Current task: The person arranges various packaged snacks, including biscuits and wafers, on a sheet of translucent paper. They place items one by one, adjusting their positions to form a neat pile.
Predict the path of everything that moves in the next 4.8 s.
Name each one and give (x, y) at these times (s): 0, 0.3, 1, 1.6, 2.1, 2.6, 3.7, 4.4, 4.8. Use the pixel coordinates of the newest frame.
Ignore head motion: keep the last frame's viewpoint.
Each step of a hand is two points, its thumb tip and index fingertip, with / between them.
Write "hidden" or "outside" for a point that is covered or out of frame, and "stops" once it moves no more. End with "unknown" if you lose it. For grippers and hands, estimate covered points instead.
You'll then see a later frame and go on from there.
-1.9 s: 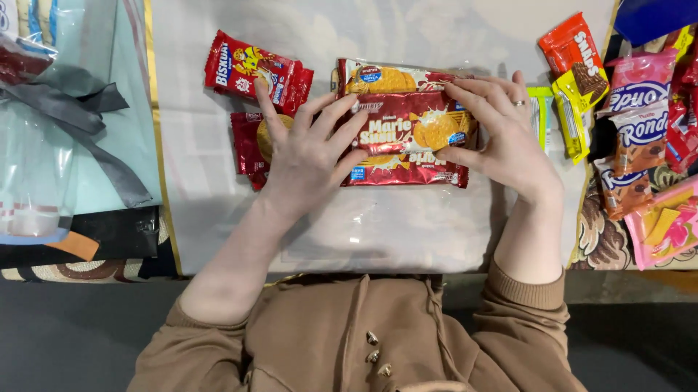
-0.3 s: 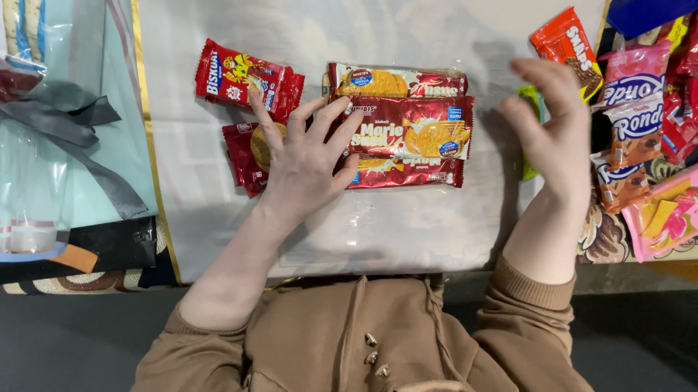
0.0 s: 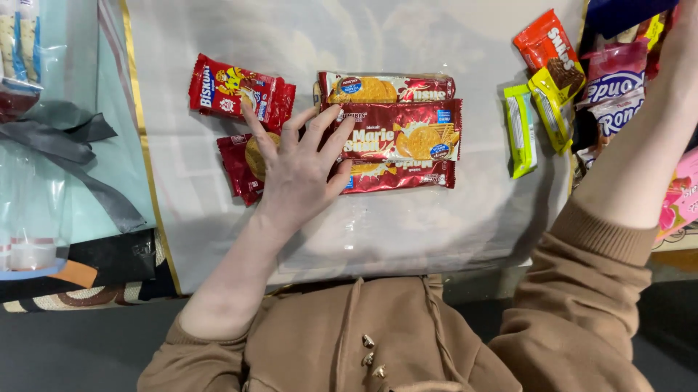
strip of clear tape: hidden hidden (637, 50) (592, 69) (601, 71) (574, 68) (439, 147) (438, 164) (438, 167)
left hand: (344, 151)/(351, 120) (347, 151)/(355, 120) (351, 163)/(354, 121) (587, 28)/(587, 38) (630, 16)/(620, 29) unknown
right hand: outside/(683, 22) outside (642, 64)/(639, 96) (592, 108)/(584, 125) (582, 108)/(580, 120) (569, 108)/(572, 119) (445, 197)/(448, 202) (440, 201)/(442, 197) (437, 199)/(445, 179)

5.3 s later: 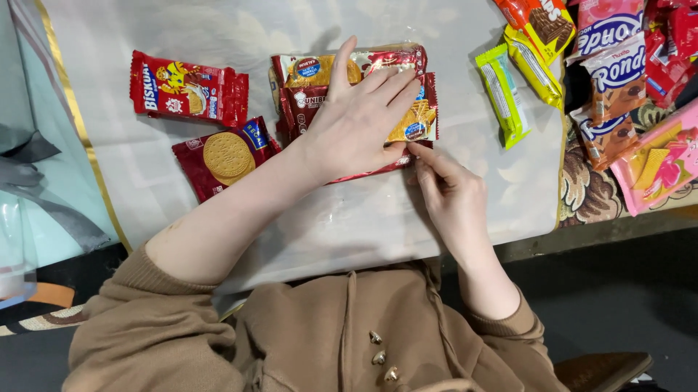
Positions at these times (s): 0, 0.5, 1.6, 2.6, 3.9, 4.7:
strip of clear tape: hidden hidden hidden (588, 4) (455, 65) (321, 115)
left hand: (405, 140)/(415, 81) (410, 136)/(412, 83) (414, 161)/(416, 88) outside outside (315, 74)/(318, 79)
right hand: (421, 164)/(411, 146) (420, 178)/(414, 151) outside (586, 44)/(581, 53) (474, 115)/(473, 130) (344, 157)/(347, 165)

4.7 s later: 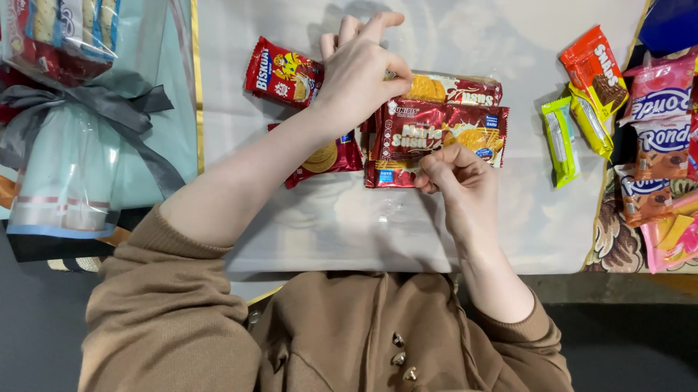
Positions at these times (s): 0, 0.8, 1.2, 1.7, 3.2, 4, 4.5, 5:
red Biskuat packet: (288, 74) (288, 74) (288, 74) (288, 74) (425, 128) stops
strip of clear tape: (410, 120) (402, 161) (407, 164) hidden hidden hidden hidden hidden
left hand: (409, 84)/(410, 88) (420, 145)/(407, 129) (405, 152)/(405, 132) (390, 134)/(398, 78) (411, 146)/(416, 95) (397, 151)/(409, 90) (402, 154)/(407, 98) (394, 159)/(402, 97)
right hand: (427, 160)/(428, 168) (414, 175)/(413, 176) (423, 182)/(415, 178) (457, 154)/(501, 112) (444, 170)/(477, 105) (442, 150)/(445, 109) (446, 154)/(454, 116) (449, 152)/(455, 120)

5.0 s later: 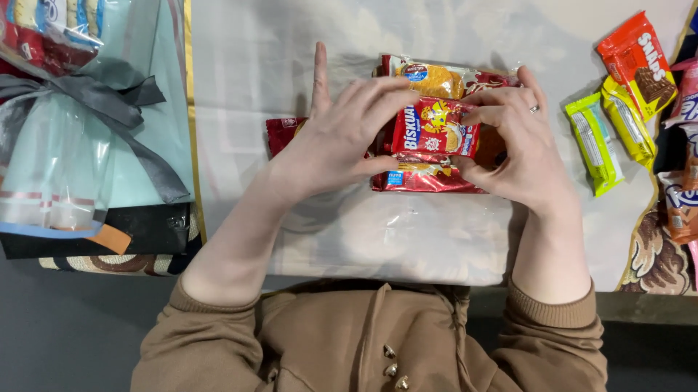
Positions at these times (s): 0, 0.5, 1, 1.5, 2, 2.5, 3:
dark red Regal biscuit packet: (310, 142) (325, 148) (328, 104) (411, 139) (591, 131) (515, 136) (517, 138)
left hand: (399, 161)/(407, 91) (336, 182)/(326, 124) (356, 136)/(337, 66) (433, 171)/(421, 86) (435, 157)/(432, 85) (424, 161)/(424, 90) (418, 159)/(422, 94)
right hand: (461, 154)/(468, 118) (451, 156)/(465, 114) (443, 155)/(461, 115) (459, 186)/(482, 116) (634, 93)/(629, 73) (548, 97)/(542, 62) (521, 130)/(540, 89)

